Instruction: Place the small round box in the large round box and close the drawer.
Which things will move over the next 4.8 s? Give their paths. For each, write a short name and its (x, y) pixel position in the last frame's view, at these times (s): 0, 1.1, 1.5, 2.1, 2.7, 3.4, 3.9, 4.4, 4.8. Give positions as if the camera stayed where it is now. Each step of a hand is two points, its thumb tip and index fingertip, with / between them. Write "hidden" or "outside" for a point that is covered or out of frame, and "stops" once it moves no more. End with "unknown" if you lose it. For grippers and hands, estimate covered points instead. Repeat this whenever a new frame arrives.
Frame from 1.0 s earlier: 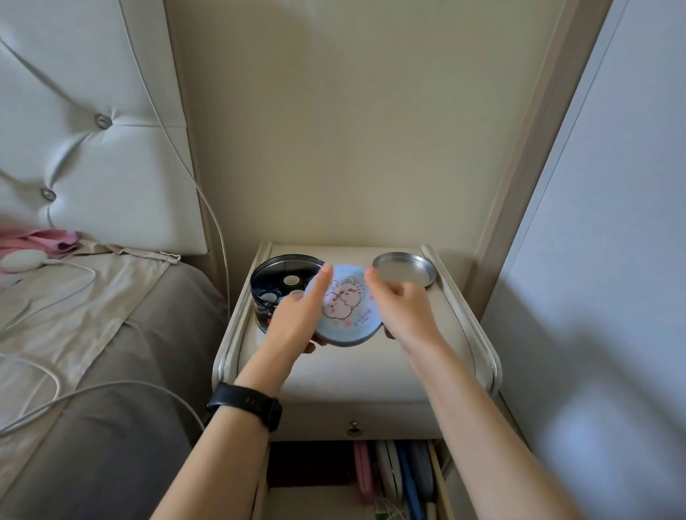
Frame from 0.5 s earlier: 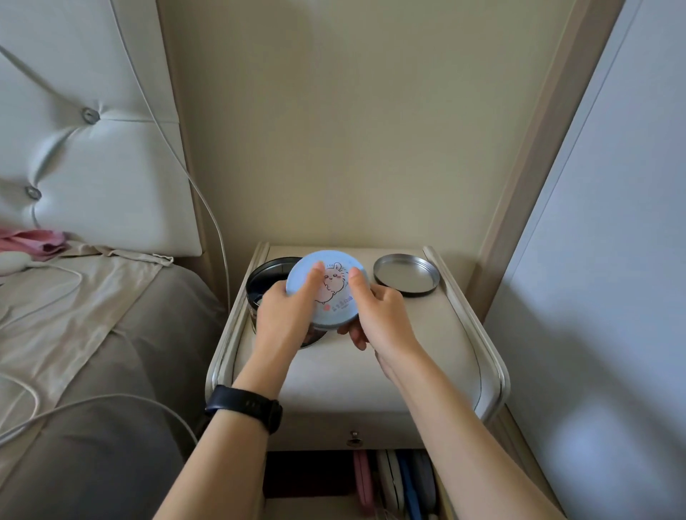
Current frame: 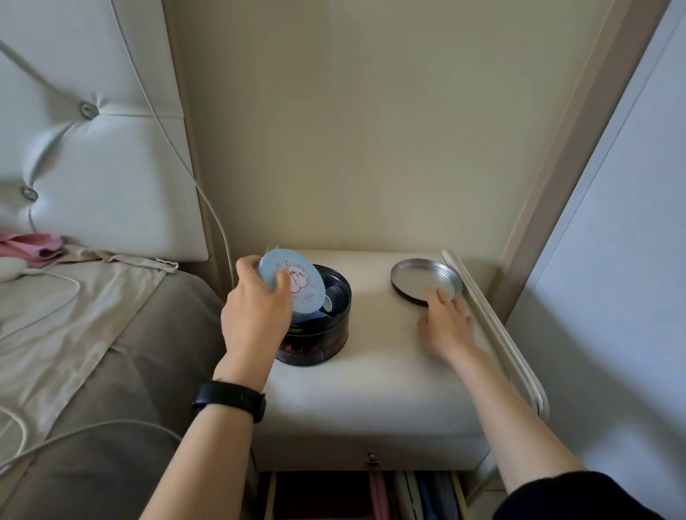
small round blue tin: (294, 284) (320, 308) hidden hidden hidden hidden hidden hidden hidden
large round black tin: (315, 319) (343, 342) (353, 353) (347, 353) (345, 352) (337, 354) (336, 477) outside outside
black tin lid with sunflower print: (426, 281) (366, 291) (350, 298) (341, 298) (344, 301) (335, 289) (337, 365) (331, 493) outside
left hand: (279, 266)/(260, 261) (308, 281)/(293, 270) (327, 300)/(314, 287) (313, 291)/(306, 296) (319, 296)/(318, 303) (286, 259)/(299, 282) (279, 320)/(309, 353) (320, 488)/(295, 503) outside
right hand: (429, 316)/(426, 291) (413, 289)/(405, 290) (363, 296)/(379, 284) (331, 297)/(337, 269) (353, 292)/(367, 265) (373, 269)/(359, 262) (382, 342)/(351, 382) (368, 492)/outside outside

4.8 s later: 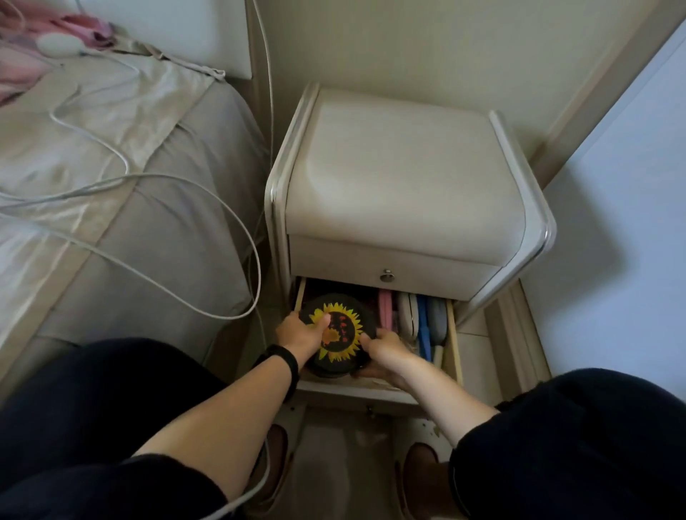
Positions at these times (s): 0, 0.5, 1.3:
large round black tin: (336, 366) (330, 367) (338, 303)
black tin lid with sunflower print: (337, 331) (331, 335) (339, 287)
white nightstand drawer: (377, 345) (377, 345) (373, 319)
left hand: (329, 312)/(309, 317) (323, 331)/(301, 329) (349, 308)/(344, 318)
right hand: (361, 337)/(359, 335) (349, 354)/(351, 338) (386, 332)/(379, 331)

